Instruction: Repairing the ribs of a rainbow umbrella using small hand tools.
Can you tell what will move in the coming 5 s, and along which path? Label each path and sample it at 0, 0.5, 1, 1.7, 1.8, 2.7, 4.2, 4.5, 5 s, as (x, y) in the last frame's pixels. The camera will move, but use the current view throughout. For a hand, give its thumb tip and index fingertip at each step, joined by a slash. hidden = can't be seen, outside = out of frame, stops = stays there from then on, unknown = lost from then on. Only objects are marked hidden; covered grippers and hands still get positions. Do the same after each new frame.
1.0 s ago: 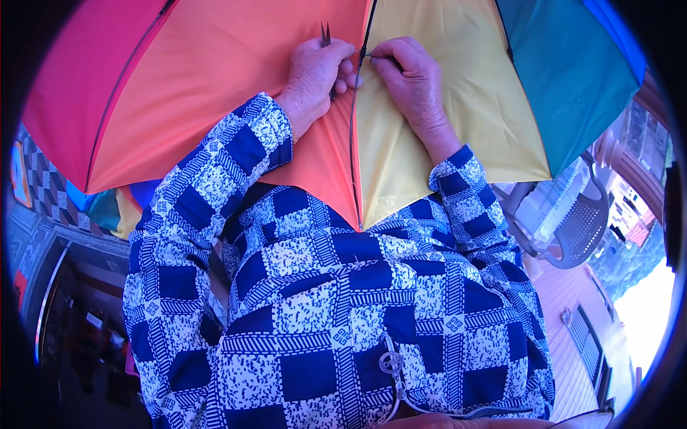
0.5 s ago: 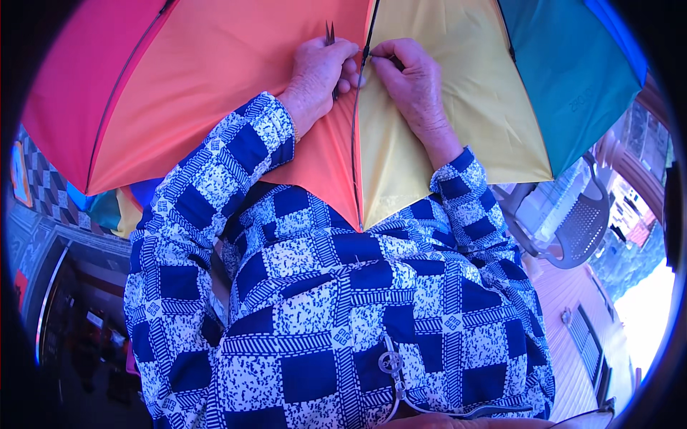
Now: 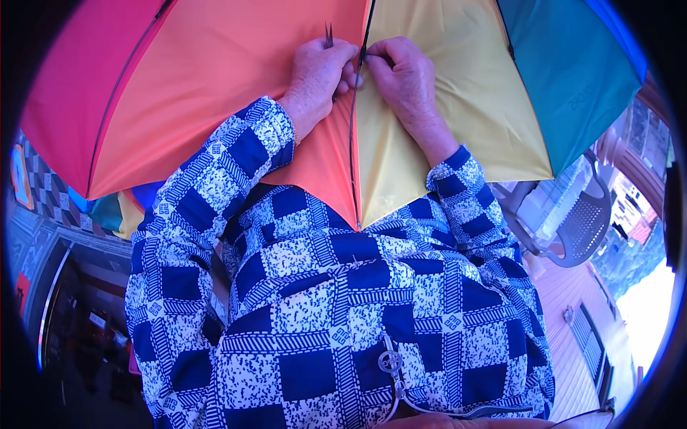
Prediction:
rainbow umbrella: (360, 102) (359, 102) (359, 103) (353, 102) (356, 102) (345, 100) (357, 89) stops
black thread snips: (328, 45) (328, 45) (329, 45) (321, 45) (325, 44) (332, 46) (361, 50) (341, 25) (341, 44)
sewing needle with thread: (365, 57) (369, 58) (368, 57) (393, 37) (402, 27) (376, 20) (400, 28) (404, 23) (375, 56)
left hand: (355, 47)/(353, 55) (355, 47)/(353, 56) (357, 47)/(354, 56) (348, 45)/(342, 55) (351, 44)/(347, 54) (347, 57)/(335, 54) (358, 59)/(346, 48) (361, 33)/(345, 36) (371, 45)/(369, 45)
right hand: (376, 57)/(375, 54) (382, 60)/(382, 57) (379, 60)/(380, 56) (394, 48)/(391, 51) (398, 35)/(392, 38) (376, 25)/(375, 30) (400, 36)/(395, 33) (401, 30)/(395, 28) (384, 57)/(380, 51)

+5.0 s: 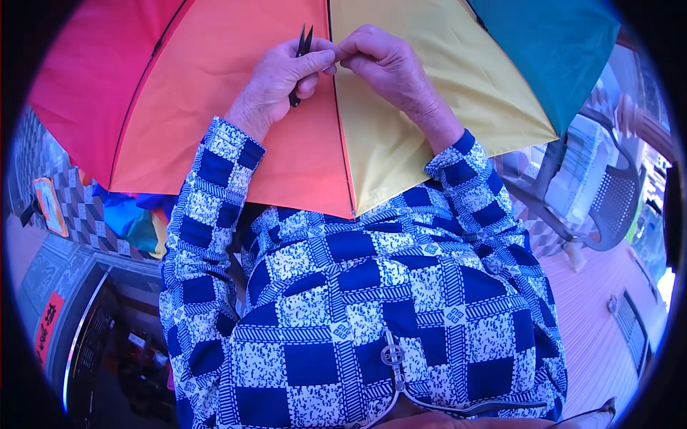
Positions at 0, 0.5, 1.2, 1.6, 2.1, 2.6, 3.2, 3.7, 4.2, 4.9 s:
rainbow umbrella: (339, 97) (339, 97) (339, 97) (339, 97) (335, 88) outside outside outside outside (313, 36)
black thread snips: (301, 56) (298, 53) (303, 52) (296, 50) (287, 44) (268, 58) (256, 52) (248, 58) (256, 54) (274, 37)
sewing needle with thread: (337, 59) (363, 24) (342, 31) (330, 47) hidden hidden hidden hidden hidden hidden
left hand: (327, 49)/(330, 50) (331, 56)/(324, 43) (334, 55)/(324, 43) (327, 50)/(316, 41) (314, 37)/(314, 37) (286, 43)/(286, 42) (272, 34)/(273, 35) (265, 40)/(264, 42) (272, 39)/(271, 41) (296, 33)/(293, 42)
right hand: (346, 58)/(341, 53) (363, 24)/(357, 15) (347, 34)/(347, 39) (339, 39)/(334, 44) (353, 28)/(347, 30) (390, 20)/(385, 19) (590, 200)/(588, 196) (584, 188)/(583, 186) (583, 187)/(582, 185) (587, 183)/(594, 186)

